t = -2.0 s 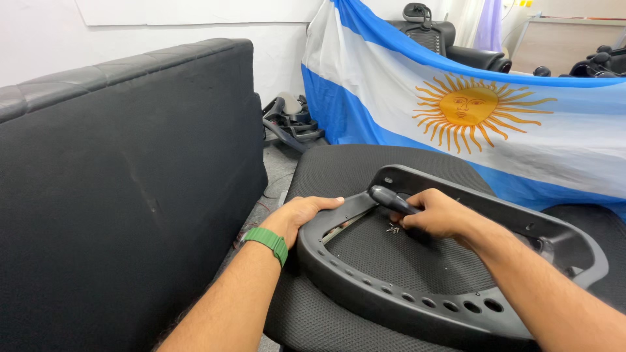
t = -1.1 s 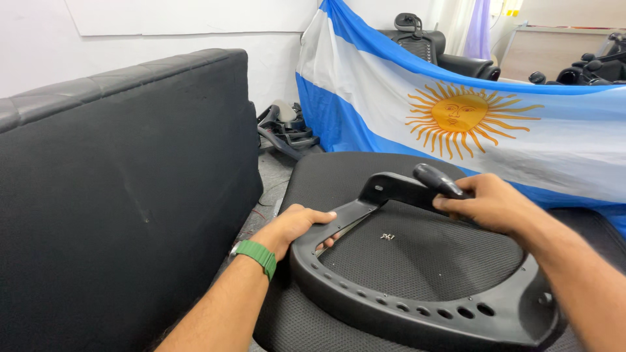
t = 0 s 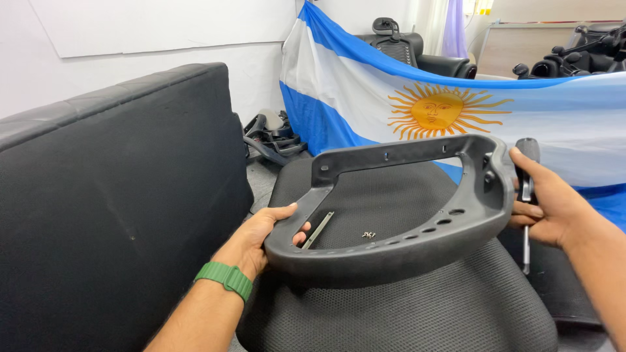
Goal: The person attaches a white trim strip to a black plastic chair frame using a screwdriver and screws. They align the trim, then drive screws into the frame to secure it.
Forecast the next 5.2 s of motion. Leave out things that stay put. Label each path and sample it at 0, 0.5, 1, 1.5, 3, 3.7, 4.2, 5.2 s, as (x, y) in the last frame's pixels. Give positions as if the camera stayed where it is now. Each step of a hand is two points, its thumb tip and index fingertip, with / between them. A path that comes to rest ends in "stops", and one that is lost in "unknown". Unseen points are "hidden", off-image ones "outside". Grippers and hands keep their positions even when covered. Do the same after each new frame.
black plastic chair armrest frame: (406, 250) (404, 238) (403, 241) (403, 245) (405, 265) (409, 278) (409, 289) (401, 279)
black-handled screwdriver: (526, 191) (495, 238) (481, 266) (478, 266) (453, 274) (413, 264) (434, 268) (486, 268)
right hand: (513, 149)/(509, 176) (487, 182)/(454, 181) (469, 196)/(469, 211) (476, 205)/(484, 217) (464, 203)/(441, 198) (486, 192)/(467, 193) (489, 187)/(469, 193) (477, 207)/(469, 216)

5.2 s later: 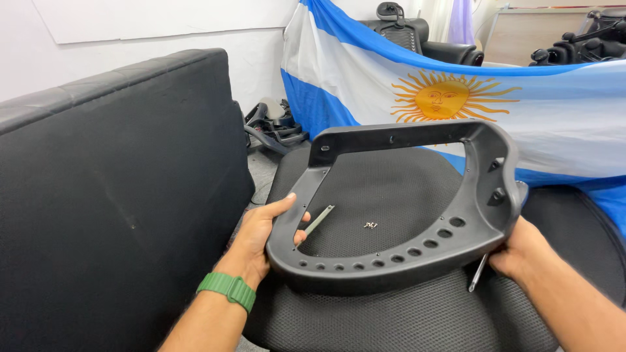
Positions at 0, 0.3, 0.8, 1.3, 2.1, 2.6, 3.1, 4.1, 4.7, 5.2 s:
black plastic chair armrest frame: (401, 270) (403, 232) (400, 216) (400, 231) (401, 233) (394, 229) stops
curved white trim strip: (317, 222) (382, 266) (447, 318) (506, 319) (513, 310) (398, 185) (340, 109) (372, 133) (378, 128) (382, 77)
black-handled screwdriver: (486, 258) (495, 245) (498, 236) (515, 226) (519, 211) (513, 200) (493, 201) (461, 197) (475, 189) (512, 162)
left hand: (291, 195)/(302, 211) (299, 177)/(308, 189) (304, 171)/(308, 179) (304, 188)/(309, 197) (307, 194)/(310, 181) (332, 207)/(333, 186) (280, 164)/(302, 167) (315, 162)/(342, 169) (315, 175)/(323, 173) (308, 173)/(307, 167)
right hand: (478, 198)/(470, 206) (479, 212)/(474, 221) (477, 215)/(468, 226) (494, 217)/(484, 227) (498, 195)/(492, 203) (496, 178)/(489, 181) (463, 191)/(471, 204) (433, 208)/(444, 211) (444, 201)/(454, 205) (464, 167)/(475, 161)

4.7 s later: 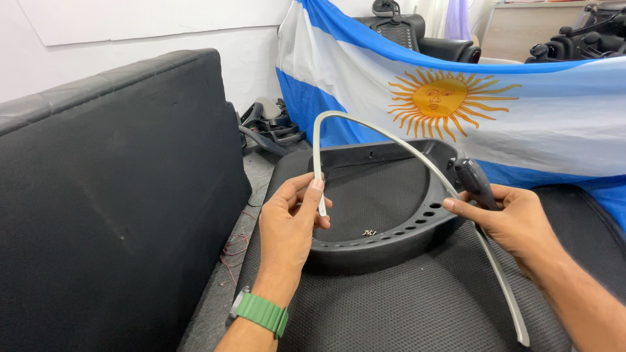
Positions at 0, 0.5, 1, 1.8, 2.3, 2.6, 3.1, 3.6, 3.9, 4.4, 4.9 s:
black plastic chair armrest frame: (401, 239) (401, 239) (401, 239) (401, 239) (396, 235) (400, 233) (414, 122) (299, 132) (320, 188) (321, 200) (321, 211)
curved white trim strip: (381, 132) (386, 79) (396, 234) (421, 282) (541, 268) (552, 259) (558, 273) (564, 243) (567, 233) (546, 248) (529, 256)
black-handled screwdriver: (481, 194) (521, 167) (546, 167) (485, 183) (574, 187) (589, 194) (581, 190) (586, 192) (589, 188) (558, 188) (542, 184)
left hand: (317, 182)/(325, 180) (309, 180)/(308, 174) (281, 175)/(310, 178) (289, 224)/(293, 211) (378, 264)/(356, 235) (387, 265)/(347, 243) (392, 170)/(359, 179) (269, 150)/(320, 170) (295, 203)/(339, 218) (302, 210)/(347, 225) (300, 221)/(304, 259)
right hand: (450, 206)/(460, 210) (471, 172)/(482, 165) (490, 157)/(490, 169) (453, 189)/(454, 184) (535, 173)/(526, 176) (548, 180)/(539, 184) (546, 174)/(533, 178) (553, 175)/(540, 178) (557, 174)/(541, 177) (525, 177)/(513, 181) (509, 175)/(499, 183)

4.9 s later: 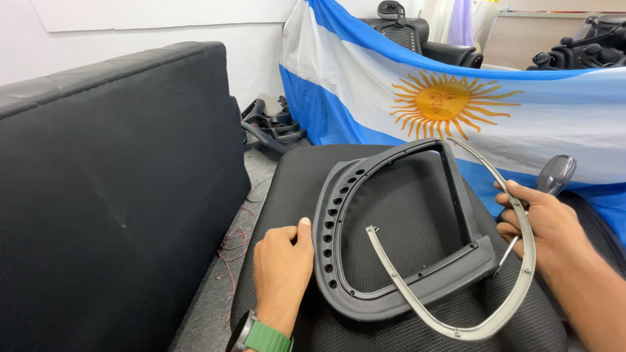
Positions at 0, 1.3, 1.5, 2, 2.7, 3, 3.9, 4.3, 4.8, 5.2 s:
curved white trim strip: (528, 264) (479, 204) (425, 153) (322, 149) (314, 188) (314, 183) (323, 194) (323, 199) (318, 200) (310, 199)
black-handled screwdriver: (543, 194) (531, 167) (530, 170) (533, 218) (497, 216) (504, 214) (466, 213) (461, 221) (459, 202) (409, 219)
left hand: (304, 219)/(306, 258) (468, 237)/(450, 233) (411, 178)/(400, 187) (313, 165)/(319, 172) (304, 202)/(326, 214) (305, 200)/(327, 209) (312, 207)/(332, 220) (315, 207)/(335, 220) (309, 208)/(329, 221) (300, 211)/(320, 223)
right hand: (511, 183)/(500, 190) (512, 137)/(492, 160) (529, 140)/(500, 155) (499, 219)/(502, 232) (461, 214)/(475, 238) (469, 215)/(483, 237) (470, 225)/(462, 209) (467, 234)/(461, 217) (447, 217)/(455, 200) (404, 239)/(403, 228)

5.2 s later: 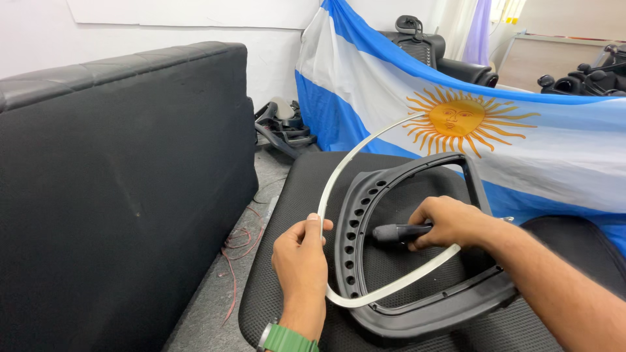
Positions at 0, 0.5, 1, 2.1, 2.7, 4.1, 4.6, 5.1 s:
curved white trim strip: (323, 205) (323, 208) (347, 213) (383, 234) (381, 235) (361, 223) (360, 224) (383, 191)
black-handled screwdriver: (419, 232) (418, 221) (493, 202) (488, 207) (488, 220) (473, 214) stops
left hand: (313, 217)/(331, 230) (314, 220)/(333, 234) (343, 218)/(352, 236) (388, 245)/(367, 232) (371, 258)/(361, 261) (364, 236)/(346, 239) (374, 231)/(345, 234) (381, 202)/(374, 197)
right hand: (413, 252)/(412, 241) (407, 241)/(410, 227) (476, 214)/(478, 214) (468, 213)/(470, 221) (476, 227)/(479, 253) (450, 222)/(469, 243) (449, 220)/(469, 241) (448, 221)/(464, 241)

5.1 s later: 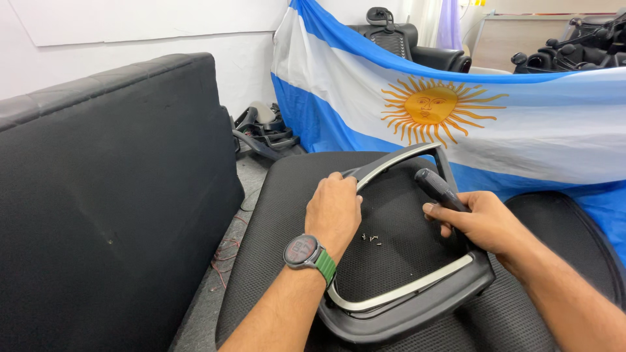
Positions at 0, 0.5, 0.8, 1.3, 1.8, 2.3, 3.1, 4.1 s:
curved white trim strip: (360, 186) (361, 187) (360, 190) (358, 194) (357, 193) (358, 192) (358, 189) (337, 227)
black-handled screwdriver: (450, 200) (453, 199) (457, 200) (457, 201) (455, 200) (455, 200) (454, 204) (475, 237)
left hand: (359, 197)/(351, 193) (348, 197)/(352, 193) (354, 199)/(354, 192) (354, 199)/(354, 191) (353, 197)/(354, 192) (352, 199)/(352, 192) (343, 208)/(348, 203) (332, 305)/(343, 230)
right hand: (426, 210)/(444, 228) (429, 208)/(435, 223) (432, 208)/(439, 222) (436, 211)/(440, 225) (434, 210)/(440, 224) (432, 208)/(437, 223) (430, 218)/(445, 236) (450, 263)/(473, 271)

